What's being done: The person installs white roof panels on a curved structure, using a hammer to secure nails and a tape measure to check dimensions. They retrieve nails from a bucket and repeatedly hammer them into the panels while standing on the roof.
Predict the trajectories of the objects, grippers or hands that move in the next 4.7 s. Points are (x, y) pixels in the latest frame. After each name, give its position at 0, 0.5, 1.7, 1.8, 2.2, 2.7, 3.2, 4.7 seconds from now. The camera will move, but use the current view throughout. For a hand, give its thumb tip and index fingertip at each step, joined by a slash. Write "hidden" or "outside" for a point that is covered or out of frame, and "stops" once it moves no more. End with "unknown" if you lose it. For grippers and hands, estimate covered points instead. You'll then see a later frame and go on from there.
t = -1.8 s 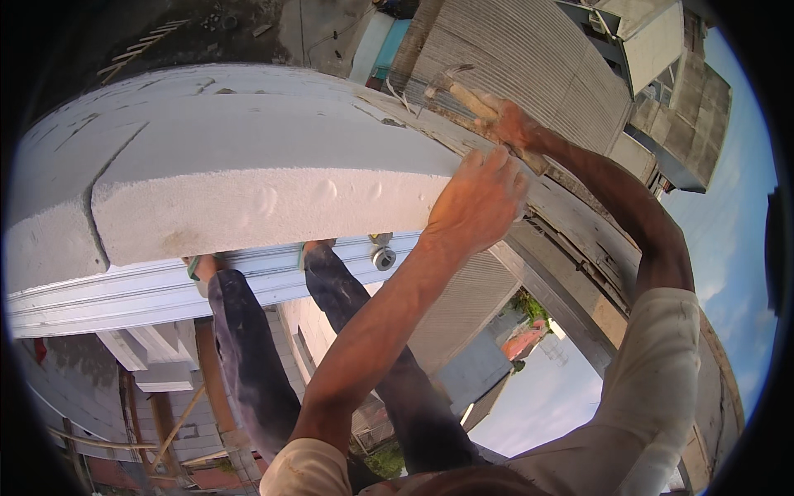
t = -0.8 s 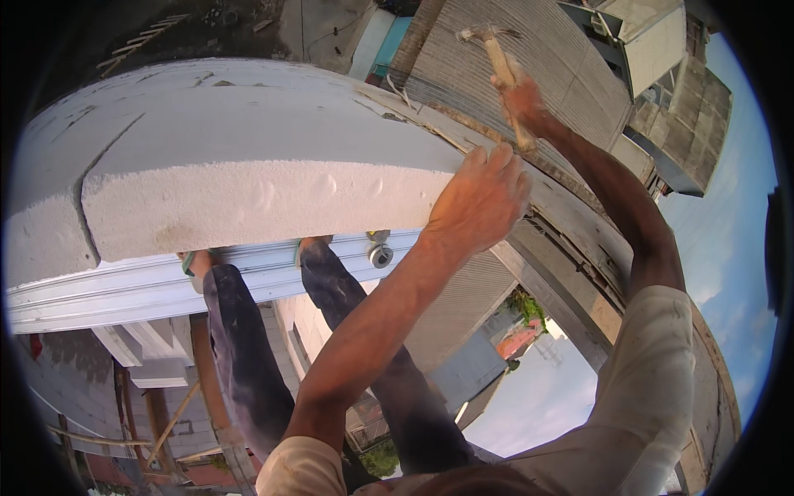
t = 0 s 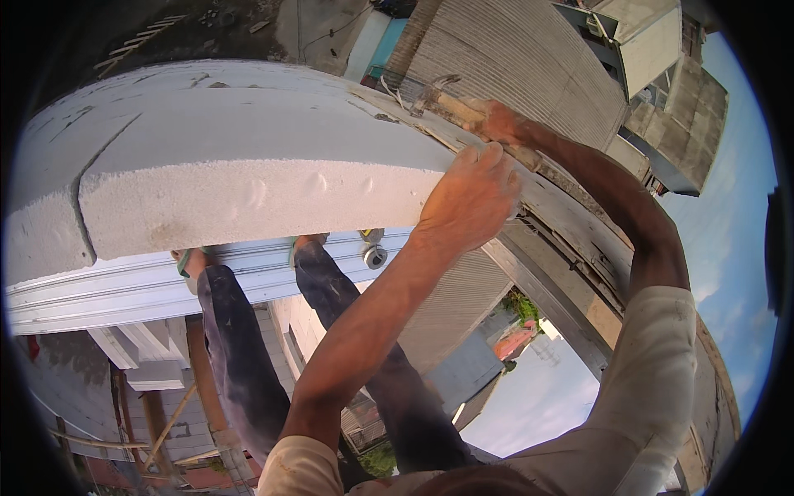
wooden-handled claw hammer: (469, 117) (469, 111) (540, 97) (535, 91) (462, 175) (288, 377) (364, 376) (587, 114)
thin metal nail: hidden hidden (504, 137) (505, 136) hidden hidden hidden (485, 148)
left hand: (505, 195)/(501, 186) (507, 199)/(503, 189) (515, 108)/(511, 104) (517, 107)/(513, 102) (381, 292)/(372, 293) (257, 368)/(257, 361) (334, 350)/(335, 334) (487, 135)/(480, 129)
right hand: (470, 122)/(468, 95) (464, 114)/(463, 84) (548, 119)/(541, 81) (545, 114)/(539, 78) outside (298, 427)/(302, 397) (352, 404)/(356, 399) (589, 138)/(599, 145)

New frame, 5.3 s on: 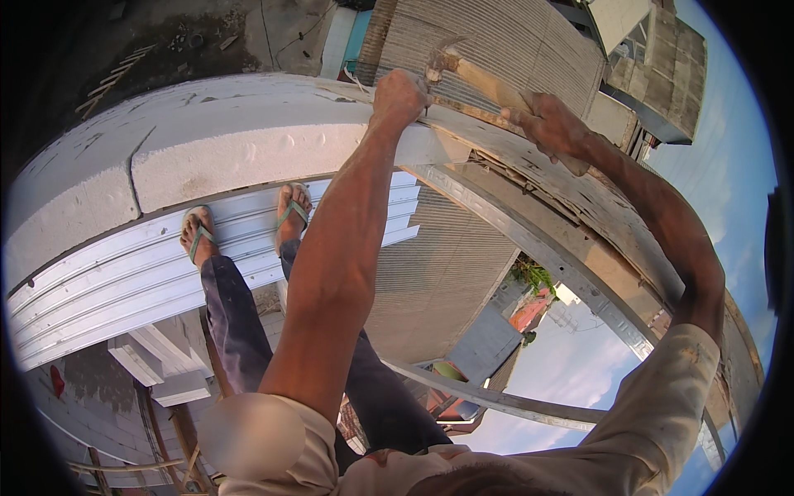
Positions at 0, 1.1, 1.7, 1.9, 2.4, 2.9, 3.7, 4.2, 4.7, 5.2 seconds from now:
wooden-handled claw hammer: (499, 92) (504, 86) (512, 71) (493, 89) (514, 60) (521, 62) (500, 106) (511, 64) (497, 108) (490, 103)
left hand: (432, 101)/(425, 95) (427, 164)/(442, 116) (431, 163)/(447, 129) stops
right hand: (506, 110)/(521, 121) (508, 108)/(523, 119) (510, 102)/(528, 120) (499, 101)/(523, 117) (515, 89)/(533, 104) (517, 88)/(533, 107) (511, 107)/(527, 118) (503, 97)/(520, 113) (504, 114)/(525, 117) (498, 113)/(519, 119)

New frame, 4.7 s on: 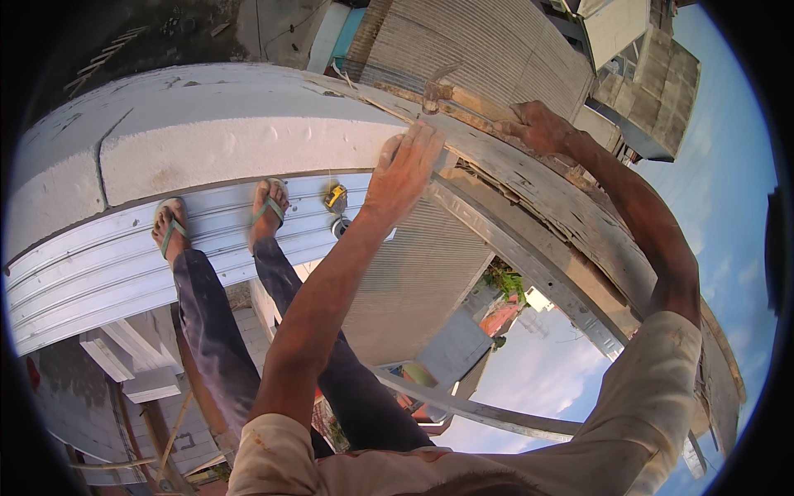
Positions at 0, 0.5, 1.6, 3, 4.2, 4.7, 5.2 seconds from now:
wooden-handled claw hammer: (490, 113) (483, 107) (258, 449) (357, 394) (298, 219) (311, 218) (311, 218)
piece of white string: hidden hidden hidden hidden (471, 157) (471, 157) (453, 167)
left hand: (417, 167)/(439, 134) (417, 167)/(441, 132) (190, 380)/(220, 371) (204, 458)/(158, 419) (283, 183)/(285, 165) (267, 191)/(275, 180) (279, 182)/(285, 173)
right hand: (497, 119)/(517, 124) (491, 118)/(511, 125) (277, 431)/(275, 403) (327, 378)/(329, 373) (291, 239)/(297, 227) (452, 167)/(461, 165) (466, 175)/(462, 163)

